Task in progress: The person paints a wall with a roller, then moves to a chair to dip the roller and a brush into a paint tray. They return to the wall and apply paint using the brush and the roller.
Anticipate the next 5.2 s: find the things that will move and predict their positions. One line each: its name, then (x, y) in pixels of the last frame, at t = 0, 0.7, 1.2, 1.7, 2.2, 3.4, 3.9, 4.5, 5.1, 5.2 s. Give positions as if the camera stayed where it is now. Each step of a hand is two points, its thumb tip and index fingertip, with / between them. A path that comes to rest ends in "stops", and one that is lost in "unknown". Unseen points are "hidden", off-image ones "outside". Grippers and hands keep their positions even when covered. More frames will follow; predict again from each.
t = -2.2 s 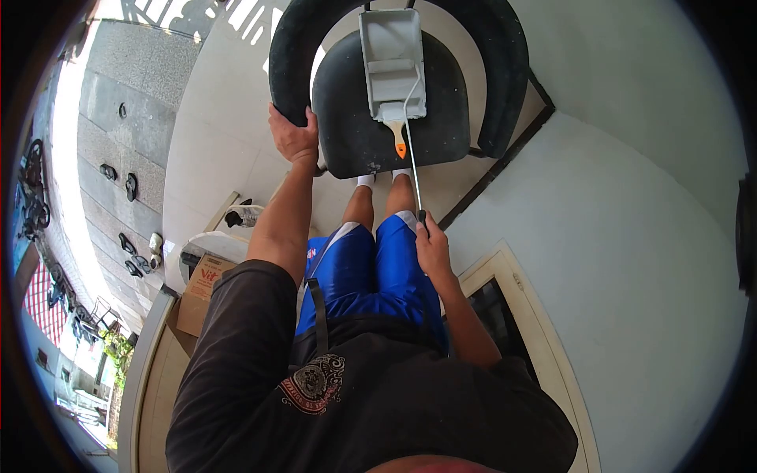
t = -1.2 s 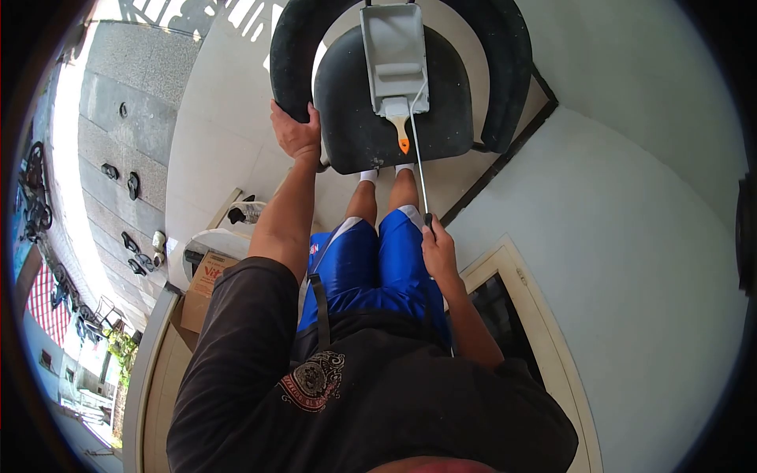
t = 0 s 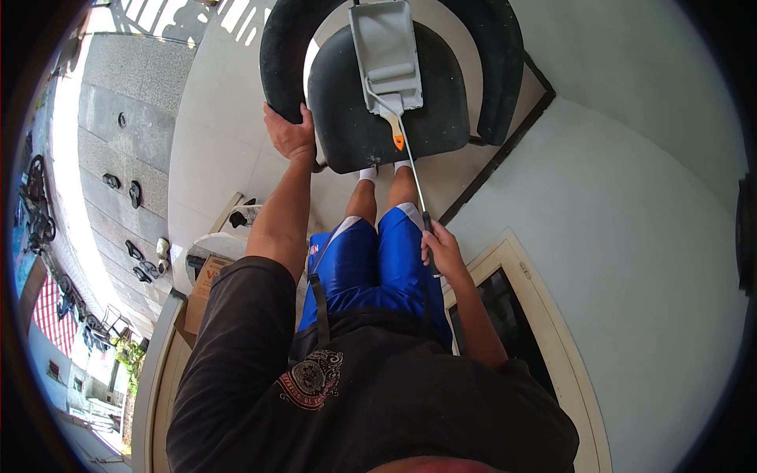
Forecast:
long-handled paint roller with black grip: (409, 156) (407, 131) (410, 148) (428, 133) (417, 151) (412, 158) (412, 152) (409, 141) (407, 133) (410, 140)
right hand: (427, 234)/(422, 218) (417, 205)/(419, 184) (421, 218)/(423, 197) (451, 228)/(460, 205) (431, 234)/(434, 221) (418, 234)/(428, 212) (422, 231)/(430, 207) (416, 219)/(425, 196) (410, 212)/(417, 200) (414, 219)/(421, 204)

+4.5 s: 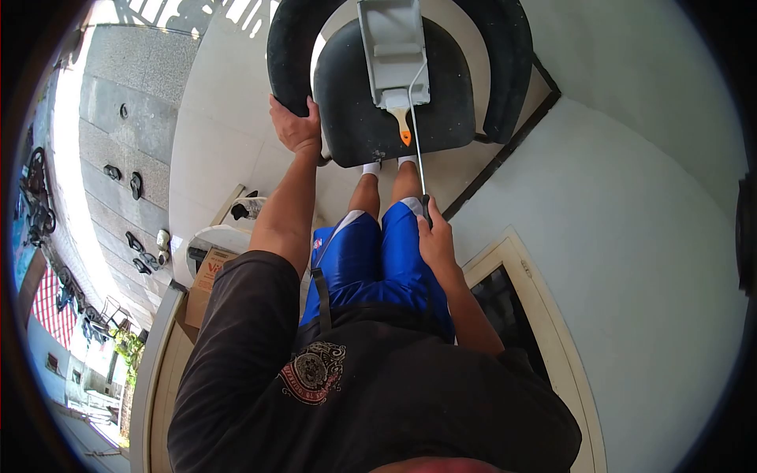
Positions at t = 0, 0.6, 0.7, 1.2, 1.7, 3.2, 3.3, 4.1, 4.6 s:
long-handled paint roller with black grip: (416, 137) (414, 129) (417, 137) (414, 138) (407, 140) (413, 136) (412, 121) (420, 144) (488, 238)
left hand: (311, 98)/(270, 94) (311, 98)/(270, 95) (311, 98)/(270, 95) (311, 99)/(271, 95) (311, 98)/(271, 95) (311, 98)/(270, 95) (311, 97)/(270, 94) (312, 106)/(272, 95) (481, 290)/(481, 273)
right hand: (422, 215)/(431, 192) (416, 209)/(423, 196) (420, 216)/(427, 200) (415, 214)/(426, 195) (420, 227)/(415, 205) (420, 211)/(425, 193) (420, 196)/(425, 178) (438, 249)/(452, 227) (468, 312)/(480, 311)

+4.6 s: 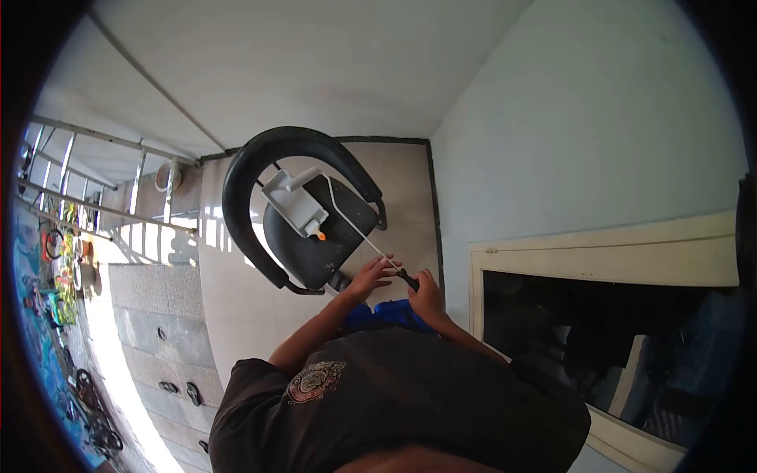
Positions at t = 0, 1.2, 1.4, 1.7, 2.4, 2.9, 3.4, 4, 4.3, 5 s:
long-handled paint roller with black grip: (354, 228) (503, 387) (480, 413) (452, 434) (464, 431) (476, 423) (467, 398) (464, 410) (479, 446) (478, 456)
left hand: (383, 258)/(389, 257) (450, 418)/(448, 418) (431, 431)/(428, 432) (427, 438)/(421, 439) (452, 429)/(450, 431) (461, 422)/(459, 424) (460, 391)/(456, 383) (469, 410)/(466, 408) (469, 420)/(466, 419) (474, 418)/(471, 418)
right hand: (410, 288)/(416, 279) (423, 404)/(412, 401) (399, 420)/(392, 417) (397, 437)/(402, 435) (443, 448)/(445, 443) (448, 434)/(453, 429) (452, 392)/(453, 390) (447, 414)/(452, 408) (446, 462)/(454, 454) outside/(453, 465)

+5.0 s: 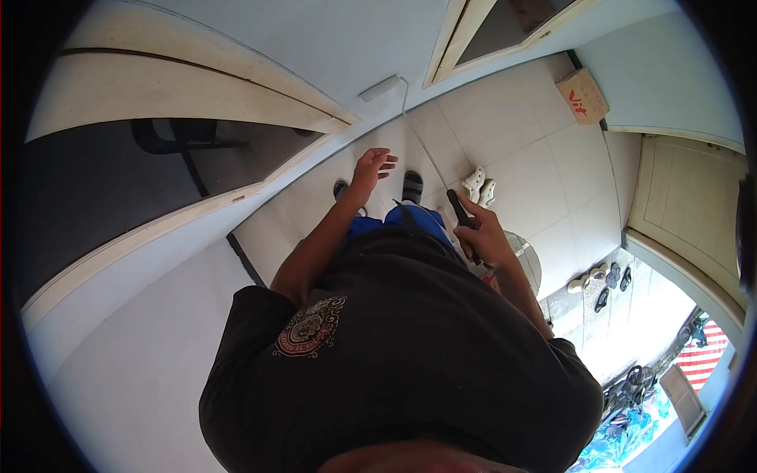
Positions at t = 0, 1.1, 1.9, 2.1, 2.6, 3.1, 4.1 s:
long-handled paint roller with black grip: (427, 153) (416, 135) (421, 141) (428, 156) (454, 129) (463, 130) (435, 125)
right hand: (456, 227)/(452, 191) (428, 173)/(425, 153) (427, 172)/(428, 173) (441, 190)/(442, 189) (482, 189)/(480, 164) (491, 192)/(489, 166) (445, 158)/(442, 142)

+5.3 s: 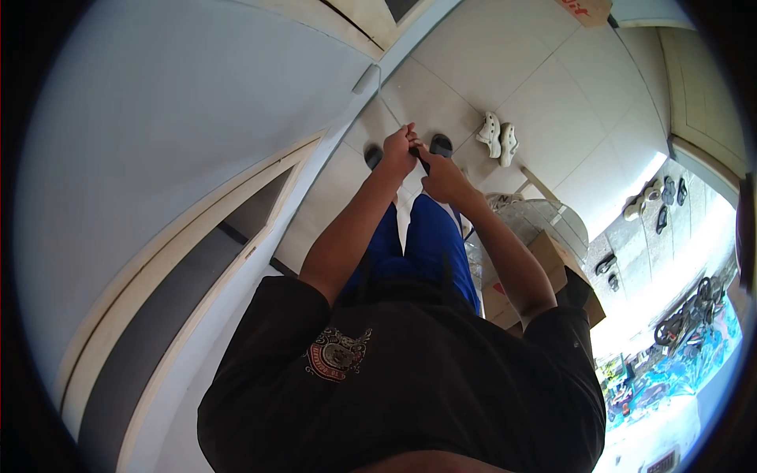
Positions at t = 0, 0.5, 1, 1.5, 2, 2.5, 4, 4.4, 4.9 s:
long-handled paint roller with black grip: (396, 119) (402, 114) (399, 101) (402, 108) (405, 123) (404, 121) (409, 116) (409, 128) (413, 138)
left hand: (405, 124)/(415, 125) (409, 125)/(415, 126) (404, 112)/(408, 113) (409, 116)/(414, 119) (422, 133)/(424, 137) (424, 134)/(427, 139) (428, 130)/(432, 134) (432, 133)/(435, 136) (439, 138)/(439, 142)
right hand: (431, 181)/(420, 150) (434, 165)/(424, 139) (413, 143)/(411, 128) (422, 153)/(416, 132) (446, 188)/(434, 157) (447, 194)/(435, 159) (453, 196)/(445, 154) (462, 215)/(447, 168) (478, 247)/(460, 185)

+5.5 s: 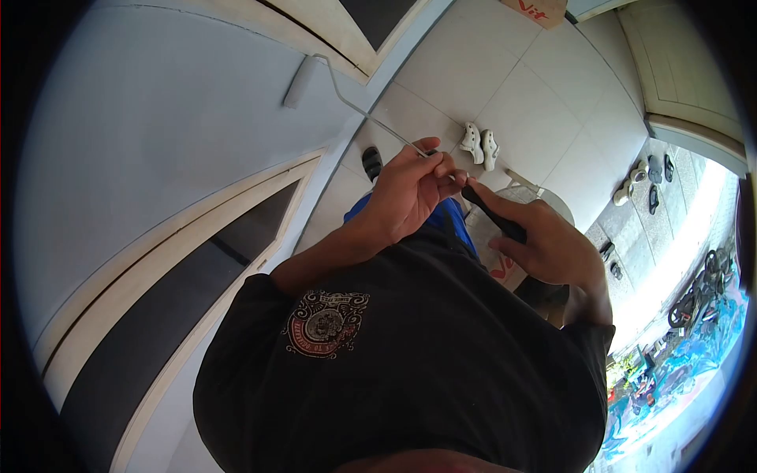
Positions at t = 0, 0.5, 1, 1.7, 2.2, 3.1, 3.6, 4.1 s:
long-handled paint roller with black grip: (396, 136) (380, 122) (376, 188) (341, 197) (346, 197) (352, 170) (348, 178) (357, 164)
left hand: (435, 150)/(439, 145) (389, 130)/(388, 129) (403, 198)/(398, 203) (361, 199)/(356, 204) (365, 200)/(360, 206) (369, 177)/(365, 179) (365, 187)/(362, 189) (366, 172)/(365, 172)
right hand: (490, 236)/(469, 174) (403, 155)/(395, 143) (417, 248)/(408, 215) (374, 255)/(364, 222) (389, 252)/(374, 217) (382, 217)/(372, 188) (381, 231)/(372, 202) (373, 204)/(367, 181)

